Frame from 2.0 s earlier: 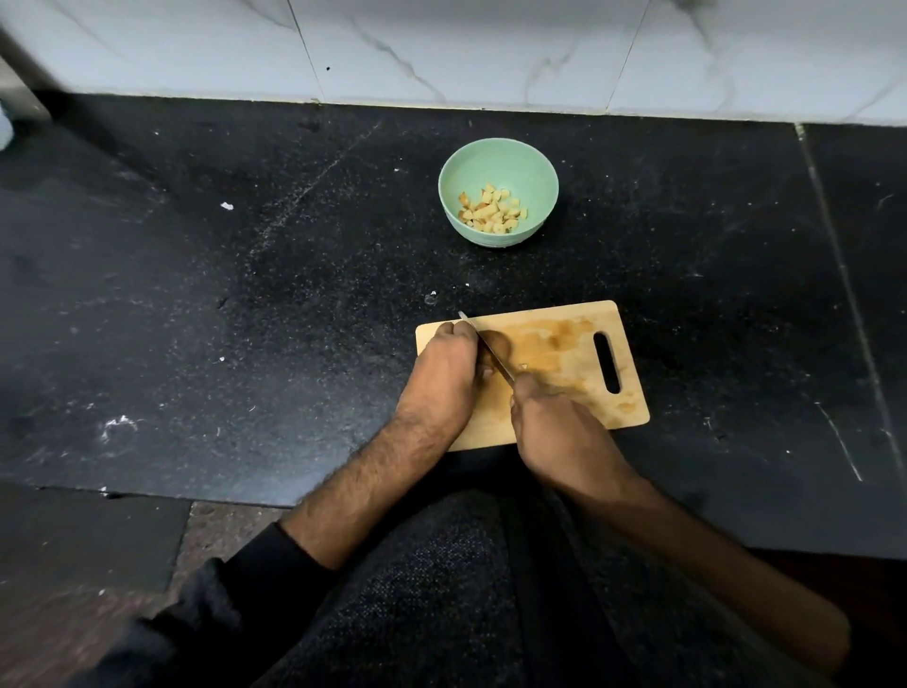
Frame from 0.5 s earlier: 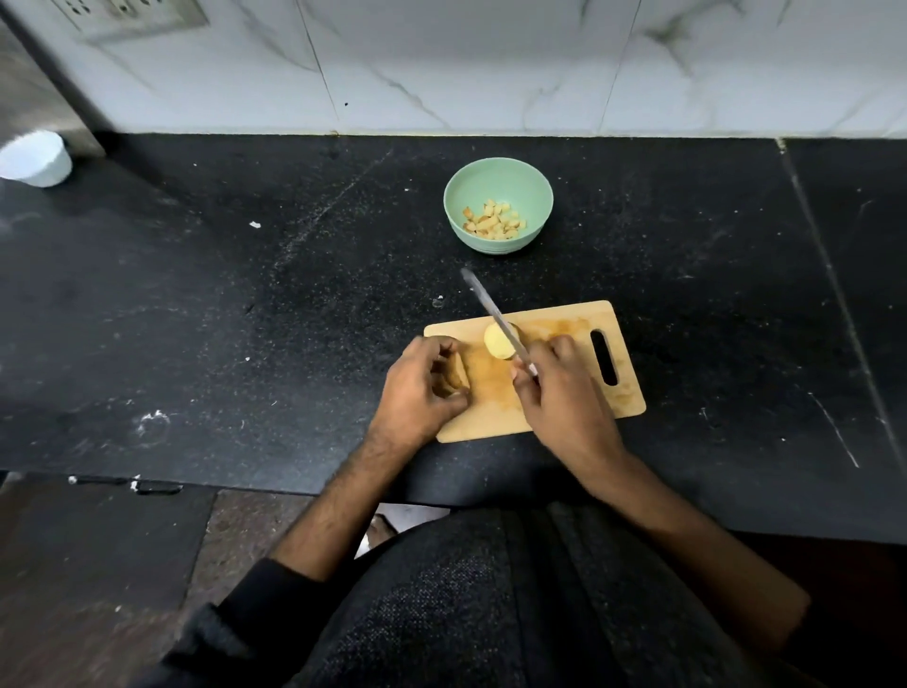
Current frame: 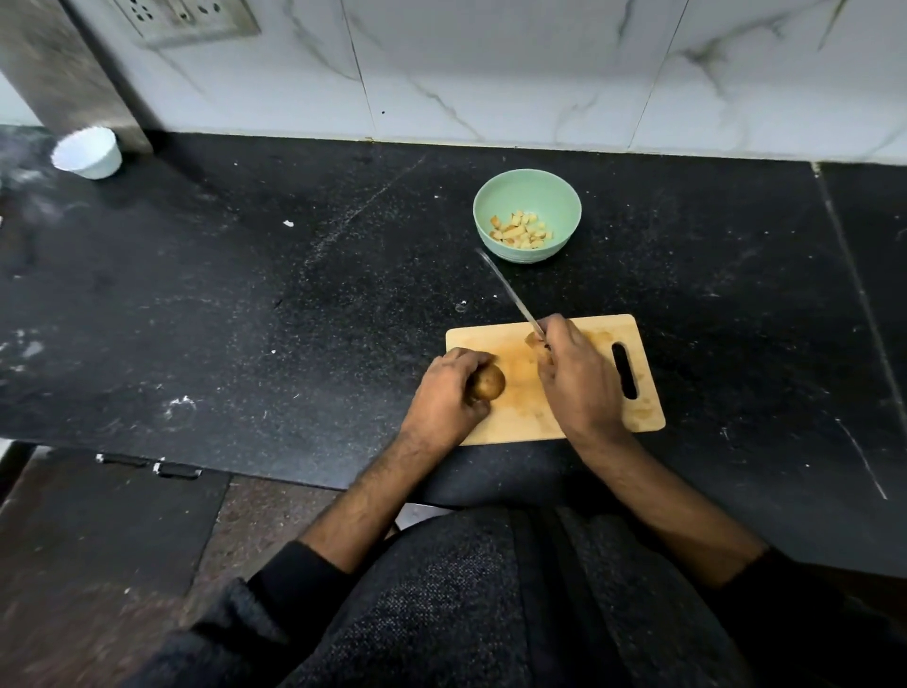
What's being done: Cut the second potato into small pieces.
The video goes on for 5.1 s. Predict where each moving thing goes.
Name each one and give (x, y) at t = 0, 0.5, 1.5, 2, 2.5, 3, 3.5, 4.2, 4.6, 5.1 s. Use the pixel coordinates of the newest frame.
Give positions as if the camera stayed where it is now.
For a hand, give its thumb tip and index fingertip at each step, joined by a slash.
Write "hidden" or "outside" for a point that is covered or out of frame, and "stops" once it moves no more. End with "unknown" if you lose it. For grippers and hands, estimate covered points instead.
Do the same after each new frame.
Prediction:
kitchen knife: (526, 311) (489, 322) (521, 384) (516, 381) (517, 383) (513, 381) (516, 381) (519, 391) (530, 405) (513, 388)
round brown potato half: (536, 340) (540, 348) (548, 363) stops
left hand: (482, 404)/(490, 358) (499, 391)/(489, 359) (494, 386)/(483, 358) (496, 385)/(479, 364) (495, 384)/(481, 364) (493, 381)/(482, 356) (492, 382)/(485, 355) (490, 381)/(488, 360) (487, 377)/(482, 363) (482, 366)/(478, 359)
right hand: (544, 354)/(542, 338) (528, 375)/(535, 360) (526, 404)/(532, 403) (527, 408)/(534, 415) (528, 410)/(534, 418) (528, 410)/(534, 417) (532, 410)/(535, 410) (532, 423)/(538, 427) (548, 444)/(553, 438) (529, 422)/(530, 425)

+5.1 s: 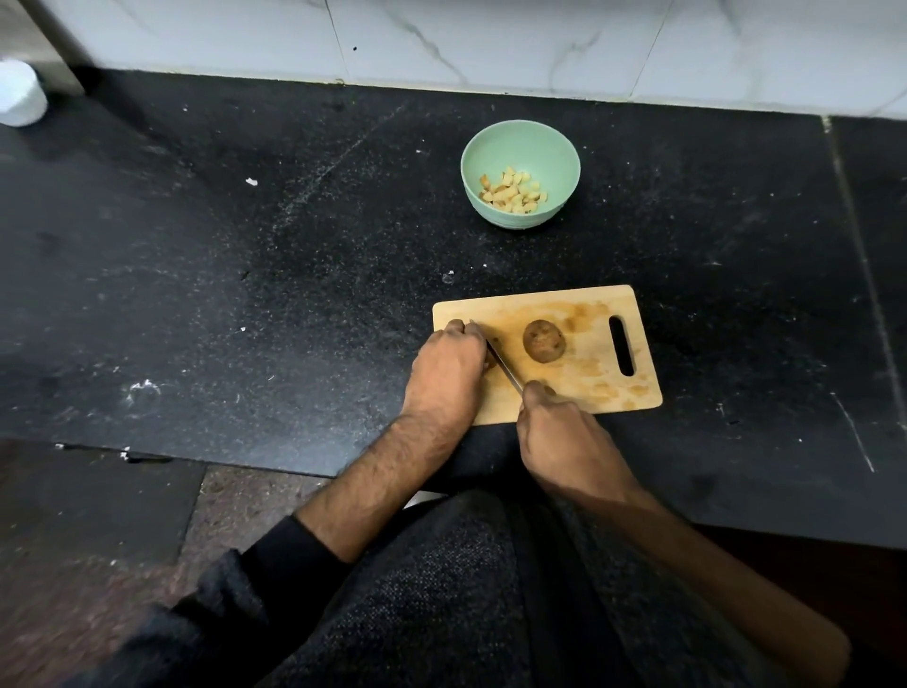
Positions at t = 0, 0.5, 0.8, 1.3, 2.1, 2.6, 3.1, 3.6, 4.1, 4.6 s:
kitchen knife: (507, 369) (510, 380) (525, 392) (498, 377) (513, 376) (489, 380) (514, 406) (516, 367) stops
left hand: (473, 344)/(468, 336) (468, 359)/(472, 353) (473, 356)/(468, 350) (455, 355)/(464, 348) (463, 358)/(465, 358) (449, 362)/(461, 350) (452, 363)/(458, 357) (484, 373)/(488, 331) (509, 370)/(485, 335) (503, 367)/(494, 335)
right hand: (524, 406)/(525, 408) (528, 421)/(527, 413) (546, 427)/(549, 413) (506, 415)/(509, 412) (525, 420)/(533, 408) (501, 411)/(504, 400) (528, 445)/(537, 430) (525, 400)/(529, 414) stops

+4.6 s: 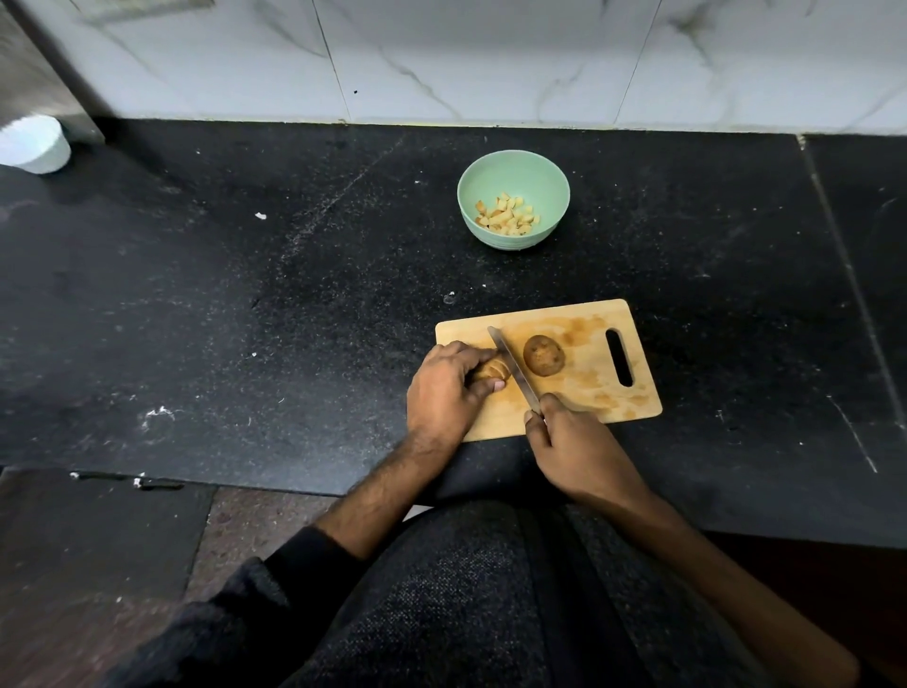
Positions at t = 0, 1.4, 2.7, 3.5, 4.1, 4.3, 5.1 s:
kitchen knife: (523, 382) (482, 337) (497, 390) (491, 393) (505, 373) (502, 384) (496, 390)
left hand: (505, 382)/(495, 351) (488, 387)/(477, 377) (466, 373)/(464, 374) (458, 375)/(461, 374) (456, 392)/(467, 366) (468, 384)/(475, 364) (463, 372)/(462, 368)
right hand: (527, 411)/(535, 420) (490, 384)/(497, 346) (517, 420)/(522, 428) (510, 425)/(516, 431) (515, 408)/(522, 418) (511, 418)/(519, 432) (509, 421)/(512, 418)

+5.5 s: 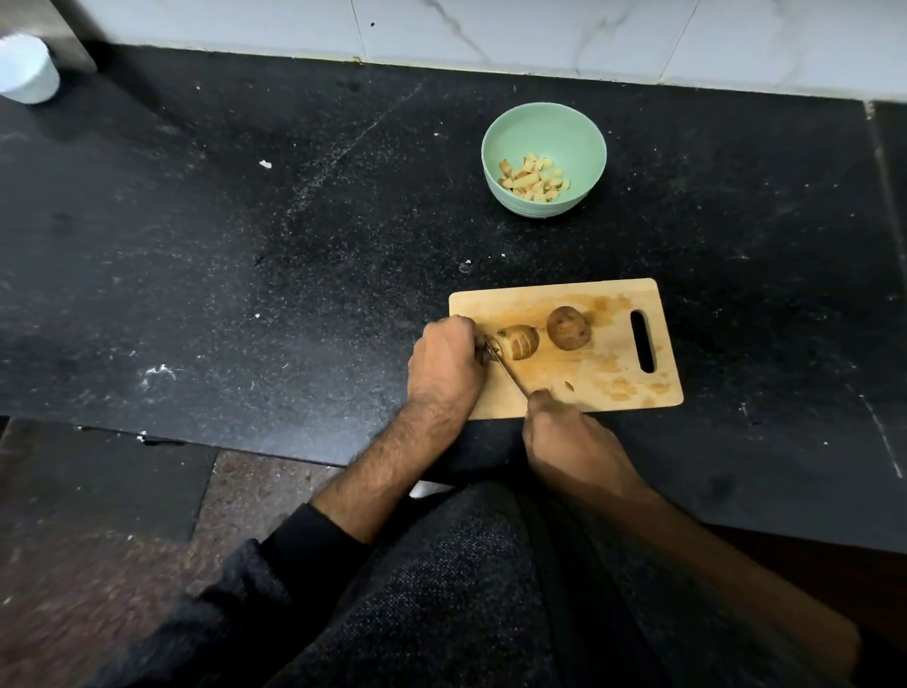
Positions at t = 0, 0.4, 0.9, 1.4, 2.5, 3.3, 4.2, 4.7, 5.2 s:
kitchen knife: (513, 376) (542, 389) (550, 363) (544, 367) (552, 382) (534, 376) (538, 385) (531, 380) (522, 385)
left hand: (473, 347)/(473, 344) (490, 358)/(482, 327) (502, 349)/(493, 329) (529, 356)/(505, 325) (522, 354)/(505, 340) (498, 380)/(492, 349) (503, 366)/(502, 345) (502, 362)/(491, 351) (490, 367)/(493, 364)
right hand: (532, 413)/(535, 418) (559, 429)/(567, 437) (558, 400)/(566, 419) (553, 404)/(556, 414) (575, 420)/(577, 415) (547, 409)/(553, 414) (556, 420)/(560, 417) (547, 418)/(556, 427) (538, 417)/(544, 429)

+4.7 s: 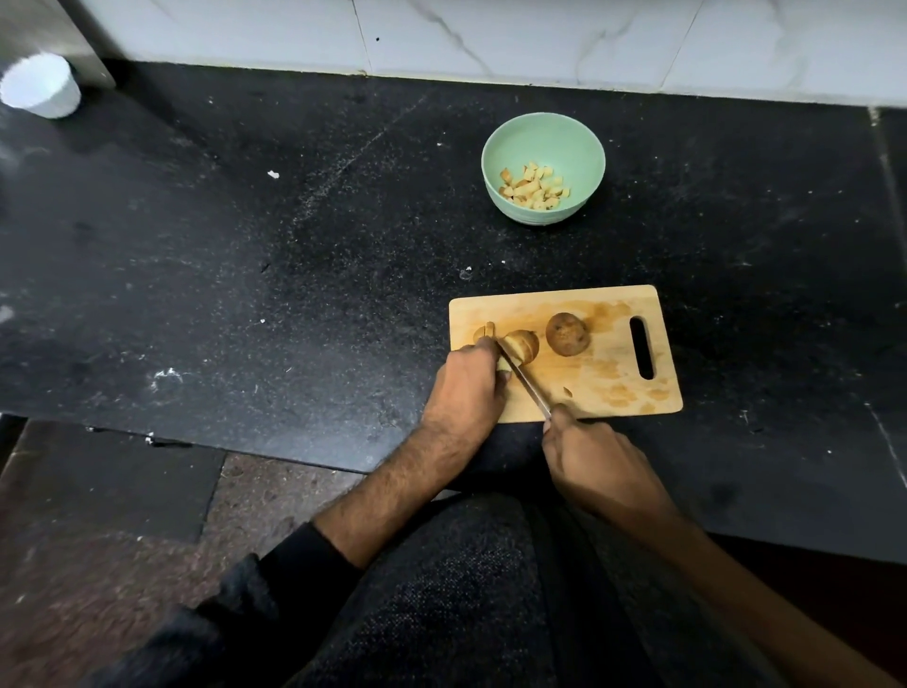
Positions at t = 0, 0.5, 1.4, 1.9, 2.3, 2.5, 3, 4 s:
kitchen knife: (529, 386) (520, 391) (543, 395) (537, 392) (534, 398) (532, 401) (555, 434) (523, 399)
pale potato slice: (505, 365) (506, 364) (513, 375) (515, 369) (520, 367) (520, 368) (518, 370) (479, 362)
left hand: (500, 368)/(490, 357) (489, 373)/(492, 370) (515, 389)/(511, 364) (513, 379)/(510, 366) (503, 373)/(505, 362) (507, 374)/(507, 366) (506, 373)/(504, 364) (472, 374)/(482, 347)
right hand: (544, 424)/(553, 433) (535, 423)/(542, 435) (554, 430)/(561, 430) (547, 433)/(553, 430) (545, 433)/(548, 442) (543, 433)/(547, 437) (568, 482)/(588, 492) (539, 434)/(547, 447)

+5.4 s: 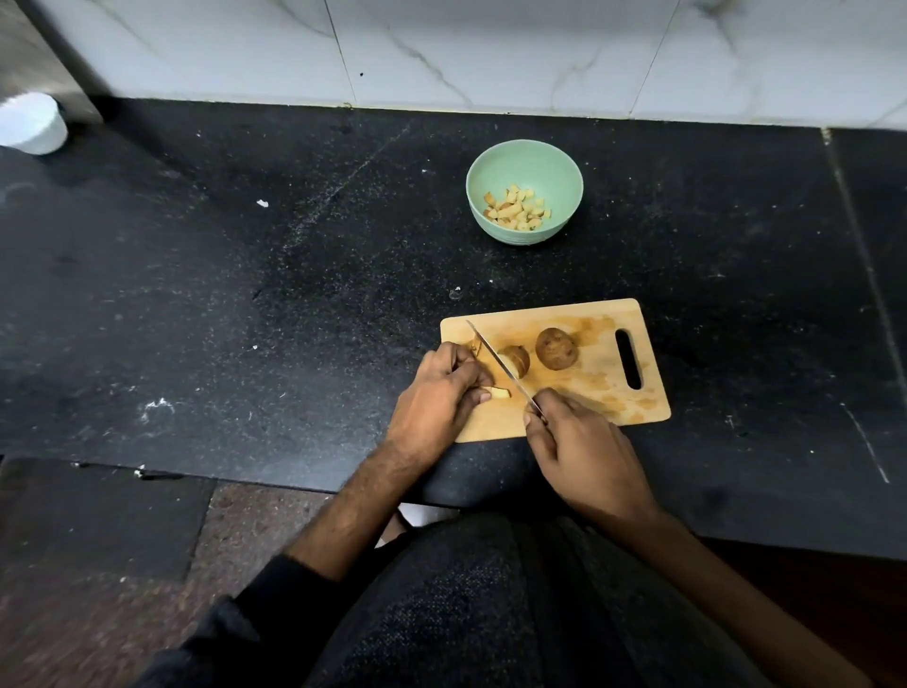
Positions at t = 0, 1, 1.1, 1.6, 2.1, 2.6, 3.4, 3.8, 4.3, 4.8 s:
kitchen knife: (513, 377) (515, 346) (514, 349) (532, 371) (525, 374) (530, 350) (557, 423) (556, 431) (569, 447) (584, 426)
pale potato slice: (496, 392) (493, 387) (497, 391) (501, 391) (498, 390) (510, 397) (520, 397) (521, 396) (508, 400) (491, 386)
left hand: (488, 391)/(485, 382) (487, 385)/(496, 378) (492, 391)/(501, 381) (497, 390)/(499, 385) (492, 388)/(496, 378) (502, 398)/(504, 382) (520, 399)/(512, 389) (515, 399)/(514, 391) (512, 400)/(505, 395) (501, 405)/(480, 364)
right hand: (528, 413)/(535, 414) (504, 387)/(506, 380) (505, 391)/(508, 381) (508, 387)/(508, 381) (501, 386)/(497, 378) (518, 385)/(519, 381) (569, 469)/(585, 465) (578, 469)/(586, 479) (600, 488)/(604, 490) (604, 464)/(608, 477)

